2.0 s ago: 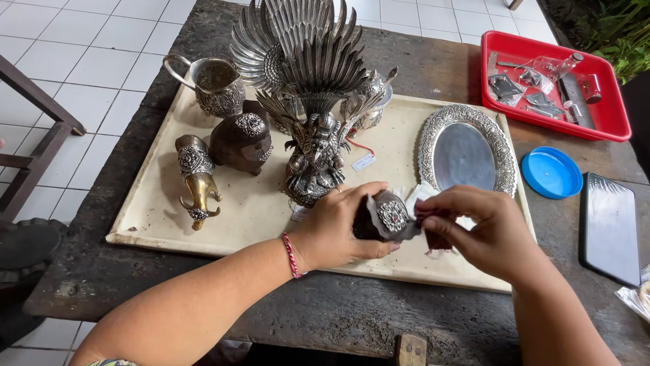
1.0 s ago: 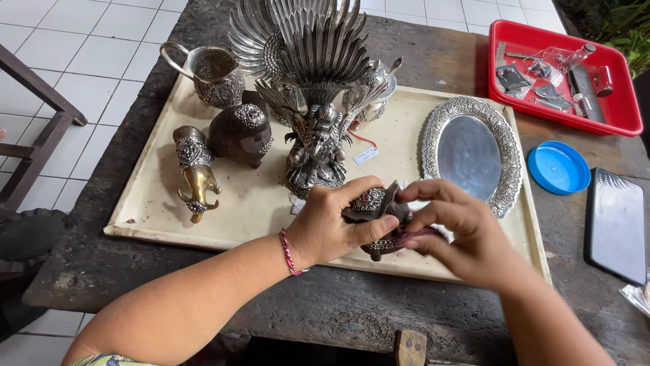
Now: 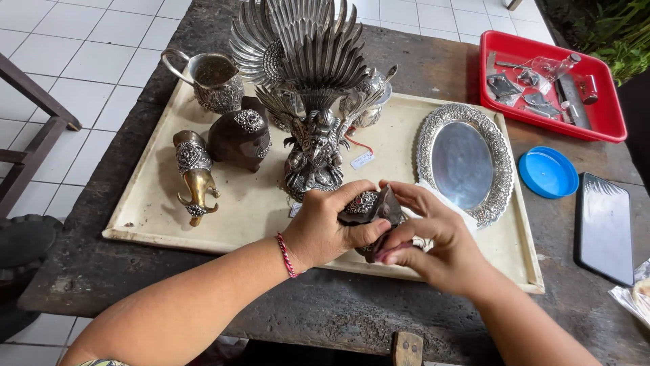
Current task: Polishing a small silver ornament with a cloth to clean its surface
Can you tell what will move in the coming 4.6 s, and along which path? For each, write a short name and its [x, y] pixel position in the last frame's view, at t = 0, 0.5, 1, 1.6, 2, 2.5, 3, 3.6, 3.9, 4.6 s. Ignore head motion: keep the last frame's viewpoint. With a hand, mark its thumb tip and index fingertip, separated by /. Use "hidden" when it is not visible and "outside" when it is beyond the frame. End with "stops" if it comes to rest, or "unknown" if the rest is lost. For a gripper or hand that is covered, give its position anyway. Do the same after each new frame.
small dark figurine with silver filigree: [374, 220] [371, 219] [377, 218] [389, 211] [393, 217] [391, 219] [393, 222] stops
maroon polishing cloth: [391, 250] [389, 246] [379, 249] [406, 243] [389, 253] [401, 253] [415, 248] [399, 264] stops
left hand: [387, 225]/[376, 189] [387, 223]/[375, 190] [391, 224]/[375, 193] [383, 236]/[390, 173] [381, 235]/[393, 177] [380, 237]/[394, 180] [379, 240]/[394, 182] [378, 249]/[398, 196] stops
right hand: [379, 261]/[385, 249] [379, 251]/[386, 244] [377, 255]/[383, 249] [408, 247]/[402, 244] [396, 254]/[388, 247] [407, 248]/[403, 249] [418, 245]/[412, 246] [403, 258]/[396, 264] [401, 263]/[393, 263] [401, 261]/[399, 265]

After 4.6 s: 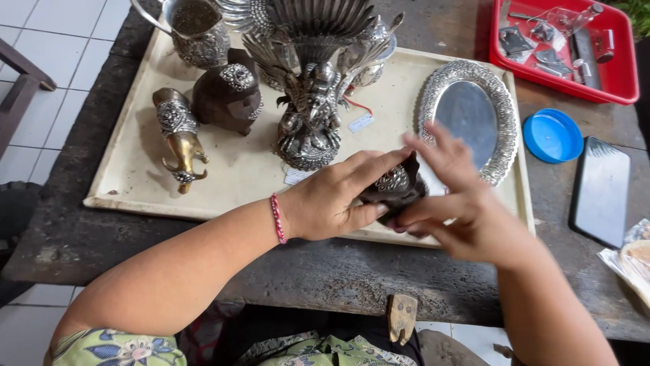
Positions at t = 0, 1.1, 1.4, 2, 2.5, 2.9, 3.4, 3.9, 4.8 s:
maroon polishing cloth: [404, 227] [413, 200] [418, 202] [403, 220] [417, 213] [411, 217] [391, 231] [400, 224] [424, 226]
left hand: [382, 210]/[404, 152] [379, 200]/[391, 140] [380, 204]/[397, 145] [379, 206]/[397, 146] [381, 210]/[400, 152] [381, 210]/[401, 151] [383, 213]/[403, 155] [382, 214]/[406, 149] [380, 220]/[391, 138]
right hand: [406, 224]/[404, 228] [426, 198]/[421, 202] [432, 195]/[422, 205] [409, 214]/[400, 223] [433, 204]/[417, 211] [426, 211]/[414, 220] [403, 232]/[389, 230] [421, 215]/[404, 228] [429, 212]/[423, 214]

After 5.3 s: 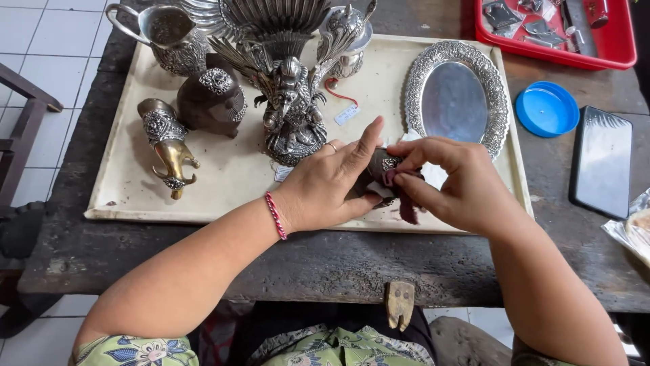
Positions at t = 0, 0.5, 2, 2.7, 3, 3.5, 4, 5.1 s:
maroon polishing cloth: [403, 195] [395, 188] [386, 187] [396, 192] [390, 186] [396, 183] [383, 180] [380, 182]
left hand: [383, 200]/[377, 124] [383, 201]/[376, 124] [363, 199]/[374, 113] stops
right hand: [397, 179]/[404, 178] [387, 171]/[391, 168] [389, 186]/[386, 173] [401, 185]/[400, 177] [397, 185]/[389, 171] [404, 180]/[404, 181] [388, 174]/[394, 174] [387, 175]/[389, 173]

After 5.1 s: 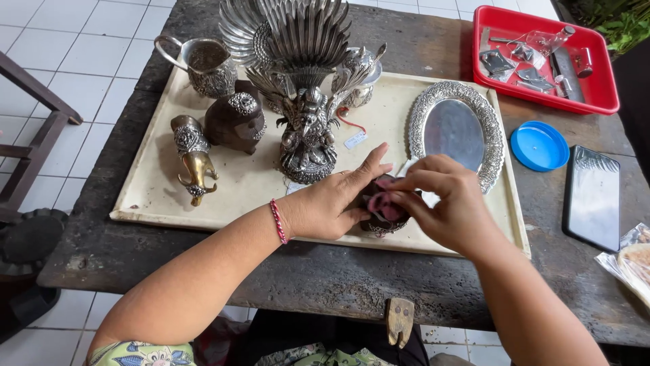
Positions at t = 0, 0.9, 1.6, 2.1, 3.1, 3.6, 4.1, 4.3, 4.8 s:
maroon polishing cloth: [385, 201] [379, 204] [386, 215] [374, 207] [386, 205] [383, 202] [383, 195] [395, 195] [401, 200]
left hand: [368, 218]/[384, 145] [365, 217]/[384, 144] [358, 214]/[381, 145] [364, 214]/[382, 148] [361, 215]/[385, 143] [358, 211]/[396, 164] [369, 204]/[392, 180] stops
right hand: [392, 195]/[394, 193] [387, 196]/[389, 194] [395, 201]/[394, 198] [381, 201]/[381, 197] [396, 202]/[403, 209] [392, 200]/[402, 206] [393, 189]/[396, 189] [407, 193]/[410, 192] [410, 198]/[416, 201]

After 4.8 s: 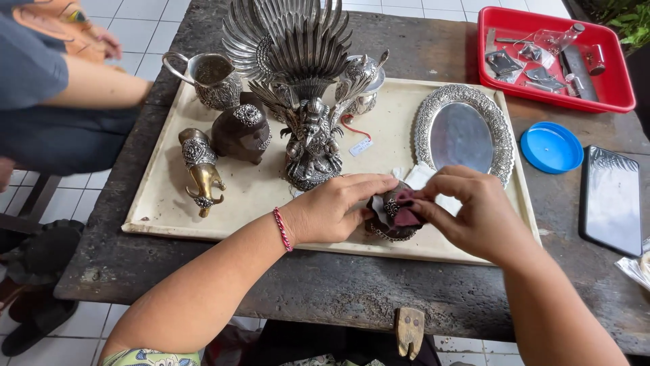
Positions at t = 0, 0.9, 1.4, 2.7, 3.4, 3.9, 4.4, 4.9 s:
maroon polishing cloth: [408, 208] [392, 206] [385, 204] [389, 215] [382, 215] [407, 212] [414, 217] [400, 213]
left hand: [371, 214]/[397, 186] [378, 220]/[395, 183] [381, 221]/[395, 186] [371, 221]/[395, 183] [381, 226]/[393, 183] stops
right hand: [418, 206]/[423, 209] [402, 200]/[409, 200] [392, 197]/[399, 197] [394, 211]/[395, 206] [386, 206]/[392, 202] [411, 201]/[415, 201] [416, 206]/[422, 204] [400, 199]/[406, 195]

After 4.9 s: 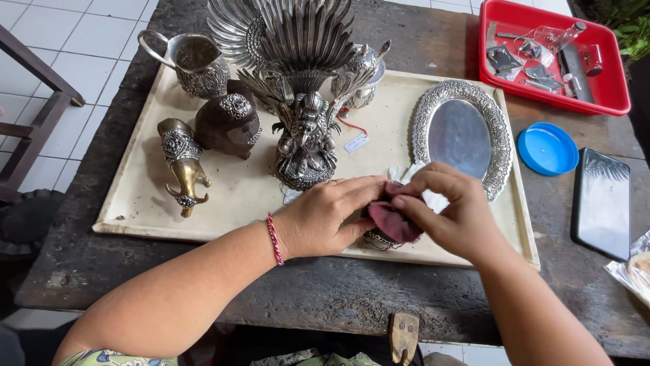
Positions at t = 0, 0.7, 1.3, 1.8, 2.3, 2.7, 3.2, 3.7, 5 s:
small dark figurine with silver filigree: [391, 219] [386, 217] [392, 213] [392, 212] [392, 212] [392, 212] [392, 212] [392, 212] [376, 203]
maroon polishing cloth: [395, 216] [398, 225] [386, 209] [402, 221] [394, 219] [401, 222] [400, 223] [416, 224] [383, 219]
left hand: [377, 226]/[394, 188] [363, 225]/[386, 185] [373, 226]/[381, 198] unknown
right hand: [396, 201]/[402, 196] [397, 226]/[403, 217] [388, 191]/[401, 192] [406, 213]/[412, 211] [398, 208]/[400, 205] [402, 212]/[402, 206] [401, 223]/[404, 214] [419, 217]/[422, 212] [389, 220]/[394, 214]

